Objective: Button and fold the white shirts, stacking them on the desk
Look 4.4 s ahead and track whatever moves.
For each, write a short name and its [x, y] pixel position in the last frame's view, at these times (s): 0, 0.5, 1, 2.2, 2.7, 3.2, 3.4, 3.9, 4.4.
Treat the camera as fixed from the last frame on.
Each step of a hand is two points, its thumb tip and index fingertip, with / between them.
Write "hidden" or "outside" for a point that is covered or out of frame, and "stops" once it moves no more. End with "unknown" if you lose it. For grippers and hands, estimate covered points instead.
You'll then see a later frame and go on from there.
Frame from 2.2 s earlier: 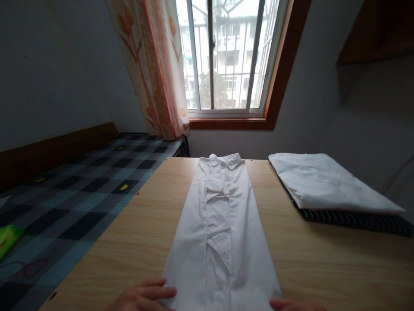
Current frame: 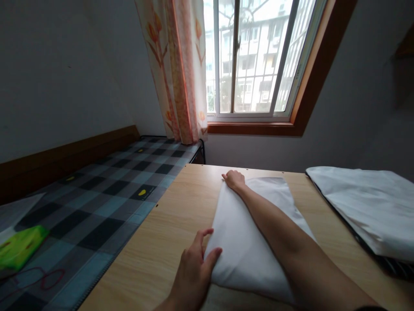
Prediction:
white button-up shirt: [249, 238] [256, 230] [256, 230] [255, 231] [258, 232] [256, 232] [256, 232] [277, 228] outside
left hand: [219, 247]/[214, 233] [245, 153]/[238, 147] [244, 175]/[242, 172] [242, 187]/[237, 178] [242, 185]/[231, 177] [219, 190]/[215, 189] [215, 208]/[213, 212] [263, 242]/[257, 215] [406, 194]/[373, 174]
right hand: [223, 174]/[226, 178] [268, 147]/[257, 144] [266, 168]/[260, 165] [247, 188]/[254, 180] [265, 191]/[274, 182] unknown

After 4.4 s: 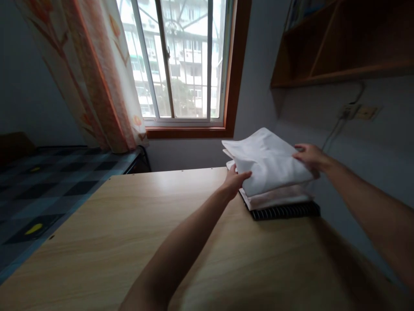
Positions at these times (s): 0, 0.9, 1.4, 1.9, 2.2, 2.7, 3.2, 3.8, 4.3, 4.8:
white button-up shirt: [268, 162] [267, 184] [262, 185] [262, 185] [262, 185] [262, 185] [265, 182] [223, 174] [167, 224] [158, 260]
left hand: [253, 177]/[246, 167] [186, 202]/[190, 200] [142, 284]/[144, 222] unknown
right hand: [293, 156]/[293, 149] [303, 189]/[308, 188] [242, 252]/[230, 201] [219, 302]/[201, 246] [220, 303]/[201, 246] [249, 197]/[253, 185] [271, 186]/[279, 186] [212, 207]/[214, 214] [215, 203]/[224, 193] [215, 190]/[216, 186]

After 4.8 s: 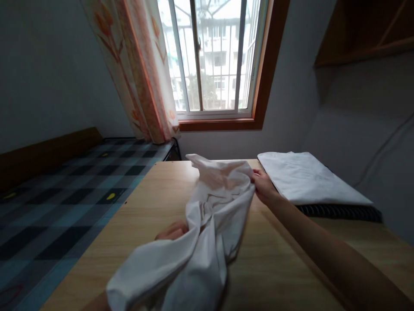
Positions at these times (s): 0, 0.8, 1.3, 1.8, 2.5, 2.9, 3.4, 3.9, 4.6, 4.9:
white button-up shirt: [206, 226] [218, 227] [219, 228] [223, 234] [211, 228] [215, 235] [216, 233] [232, 228] [235, 219] [233, 217]
left hand: [187, 240]/[187, 250] [201, 201]/[200, 203] [190, 178]/[188, 185] [192, 187]/[183, 187] unknown
right hand: [249, 176]/[249, 173] [240, 208]/[243, 209] [258, 209]/[270, 210] [294, 201]/[281, 185] [292, 176]/[294, 178] [247, 200]/[245, 183] [248, 197]/[246, 199] [273, 153]/[275, 152] [242, 172]/[241, 172] [230, 179]/[230, 182]

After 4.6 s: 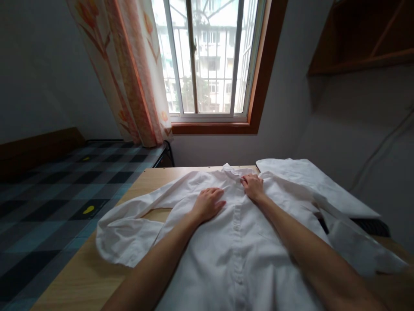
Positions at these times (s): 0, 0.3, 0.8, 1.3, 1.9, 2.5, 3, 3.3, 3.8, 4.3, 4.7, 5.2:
white button-up shirt: [237, 237] [237, 239] [236, 241] [237, 243] [237, 244] [237, 243] [236, 241] [231, 240] stops
left hand: [224, 203]/[225, 194] [232, 190]/[231, 190] [230, 191]/[226, 194] [234, 196]/[231, 197] [236, 198]/[231, 198] [237, 200]/[237, 200] [224, 198]/[225, 190] [219, 189]/[213, 185] [221, 191]/[220, 193] [224, 194]/[225, 195] [227, 193]/[226, 194] [230, 198]/[228, 194]
right hand: [242, 181]/[241, 181] [231, 191]/[231, 193] [236, 197]/[233, 195] [234, 196]/[234, 197] [236, 197]/[235, 200] [237, 195]/[235, 200] [258, 178]/[257, 182] [240, 168]/[240, 170] [227, 195]/[226, 194] [228, 195]/[228, 196] stops

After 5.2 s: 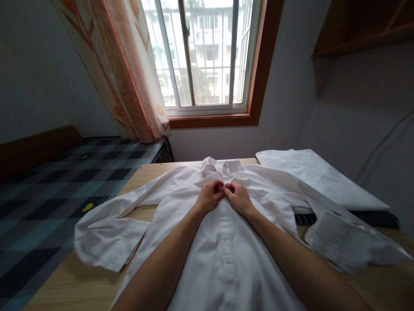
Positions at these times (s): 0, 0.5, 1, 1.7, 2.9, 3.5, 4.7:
white button-up shirt: [225, 233] [227, 234] [220, 234] [218, 240] [221, 240] [221, 236] [224, 236]
left hand: [227, 192]/[225, 188] [221, 185]/[222, 189] [218, 201]/[217, 205] [218, 200]/[209, 203] [217, 200]/[219, 200] [215, 198]/[209, 196] [215, 212]/[215, 213]
right hand: [224, 189]/[225, 191] [236, 179]/[234, 181] [220, 174]/[218, 176] [217, 200]/[216, 201] [220, 198]/[218, 201] [224, 192]/[224, 198] [231, 190]/[232, 188]

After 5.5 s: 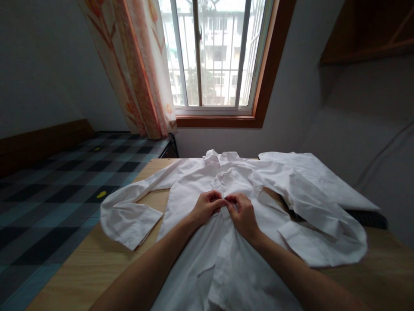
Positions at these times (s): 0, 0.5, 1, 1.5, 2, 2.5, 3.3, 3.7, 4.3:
left hand: [228, 201]/[221, 202] [230, 203]/[221, 203] [229, 203]/[232, 206] [225, 206]/[226, 199] [213, 193]/[213, 188] [232, 209]/[228, 210] [235, 213]/[227, 212] [235, 213]/[229, 214] [230, 215]/[234, 212]
right hand: [227, 201]/[226, 202] [227, 201]/[228, 204] [230, 201]/[229, 202] [226, 202]/[225, 206] [239, 187]/[237, 193] [238, 183]/[239, 180] [231, 212]/[231, 210] [231, 212]/[232, 214] [233, 210]/[230, 214]

